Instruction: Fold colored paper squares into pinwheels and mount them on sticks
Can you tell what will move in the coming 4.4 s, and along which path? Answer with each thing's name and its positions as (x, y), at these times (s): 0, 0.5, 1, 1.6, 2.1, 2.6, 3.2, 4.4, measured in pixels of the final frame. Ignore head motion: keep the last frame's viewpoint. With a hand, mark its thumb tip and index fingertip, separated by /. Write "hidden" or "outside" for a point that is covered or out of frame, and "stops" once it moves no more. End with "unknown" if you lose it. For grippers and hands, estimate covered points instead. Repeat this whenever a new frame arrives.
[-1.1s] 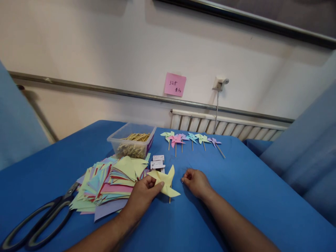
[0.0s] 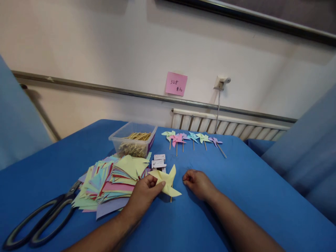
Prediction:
right hand: (187, 182)/(184, 183) (187, 180)/(185, 182) (192, 178)/(190, 179) (190, 179)/(189, 181) (186, 173)/(190, 176) (185, 173)/(187, 177) (180, 181)/(181, 181) (185, 190)/(183, 192)

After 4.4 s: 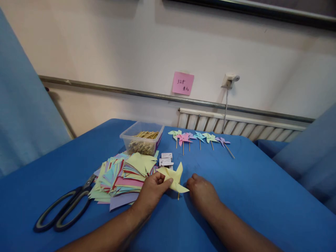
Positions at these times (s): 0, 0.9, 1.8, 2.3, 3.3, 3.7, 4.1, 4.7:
right hand: (192, 187)/(189, 189) (190, 183)/(186, 183) (191, 185)/(189, 186) (194, 183)/(191, 184) (192, 182)/(193, 185) (196, 183)/(193, 186) (194, 181)/(194, 182) (190, 178)/(190, 181)

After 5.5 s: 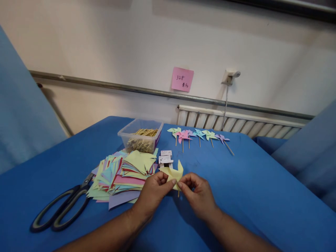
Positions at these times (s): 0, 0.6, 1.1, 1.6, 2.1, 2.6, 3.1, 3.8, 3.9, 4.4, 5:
left hand: (177, 180)/(172, 183) (177, 181)/(173, 183) (177, 182)/(176, 180) (177, 181)/(176, 179) (176, 182)/(176, 179) (176, 184)/(176, 184) (176, 185)/(173, 188) (178, 186)/(175, 186) (178, 186)/(175, 187) (177, 188)/(175, 188) (176, 187)/(174, 190)
right hand: (180, 183)/(181, 187) (181, 183)/(181, 188) (181, 185)/(181, 190) (181, 182)/(181, 185) (177, 183)/(183, 169) (178, 186)/(177, 180) (179, 186)/(177, 179) (180, 186)/(179, 180) (181, 186)/(179, 181) (181, 189)/(180, 187) (182, 190)/(180, 188)

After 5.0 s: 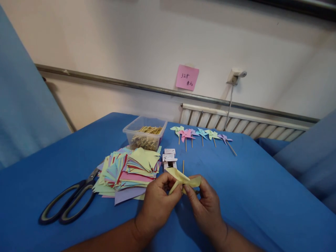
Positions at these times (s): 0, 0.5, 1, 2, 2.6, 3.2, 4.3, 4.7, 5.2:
yellow paper pinwheel: (183, 181) (184, 180) (185, 181) (184, 180) (173, 172) (168, 165) (174, 169) (174, 171) (179, 176)
wooden stick: (183, 174) (183, 174) (183, 174) (183, 174) (183, 174) (183, 174) (191, 170) (192, 188) (189, 197)
left hand: (182, 185)/(180, 188) (183, 186)/(180, 186) (186, 188)/(181, 186) (183, 183)/(186, 178) (174, 173)/(175, 171) (169, 167)/(168, 167) (175, 172)/(174, 172) (175, 174)/(172, 175) (180, 176)/(175, 180)
right hand: (187, 188)/(185, 186) (188, 186)/(187, 184) (188, 187)/(186, 182) (193, 187)/(187, 184) (182, 194)/(174, 181) (185, 180)/(184, 171) (197, 172)/(192, 171) (189, 177)/(186, 180) (182, 179)/(181, 186)

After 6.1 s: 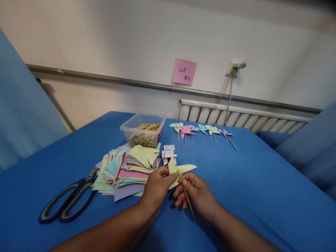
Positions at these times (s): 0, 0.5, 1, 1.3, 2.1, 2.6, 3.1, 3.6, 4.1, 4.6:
right hand: (181, 177)/(180, 184) (179, 179)/(181, 184) (179, 180)/(181, 184) (178, 180)/(181, 184) (178, 181)/(182, 185) (177, 183)/(182, 186) (178, 181)/(182, 185) stops

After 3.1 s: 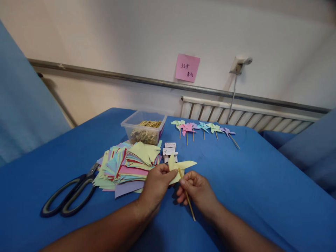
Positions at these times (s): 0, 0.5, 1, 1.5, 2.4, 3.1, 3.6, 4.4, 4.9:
yellow paper pinwheel: (178, 169) (178, 169) (178, 169) (177, 168) (178, 168) (178, 169) (179, 169) (179, 166) (189, 159)
wooden stick: (187, 195) (186, 195) (186, 194) (186, 194) (186, 195) (188, 195) (189, 194) (189, 193) (190, 185)
left hand: (179, 170)/(173, 175) (179, 170)/(174, 175) (180, 173)/(176, 173) (178, 172)/(174, 173) (178, 172)/(172, 174) (178, 172)/(171, 175) (180, 172)/(173, 174) (181, 173)/(177, 168) (173, 164)/(170, 158)
right hand: (179, 178)/(182, 183) (180, 176)/(181, 184) (180, 176)/(181, 184) (179, 177)/(182, 184) (179, 180)/(183, 185) (178, 180)/(185, 185) (180, 179)/(186, 185) (180, 177)/(185, 185) (188, 167)/(184, 174)

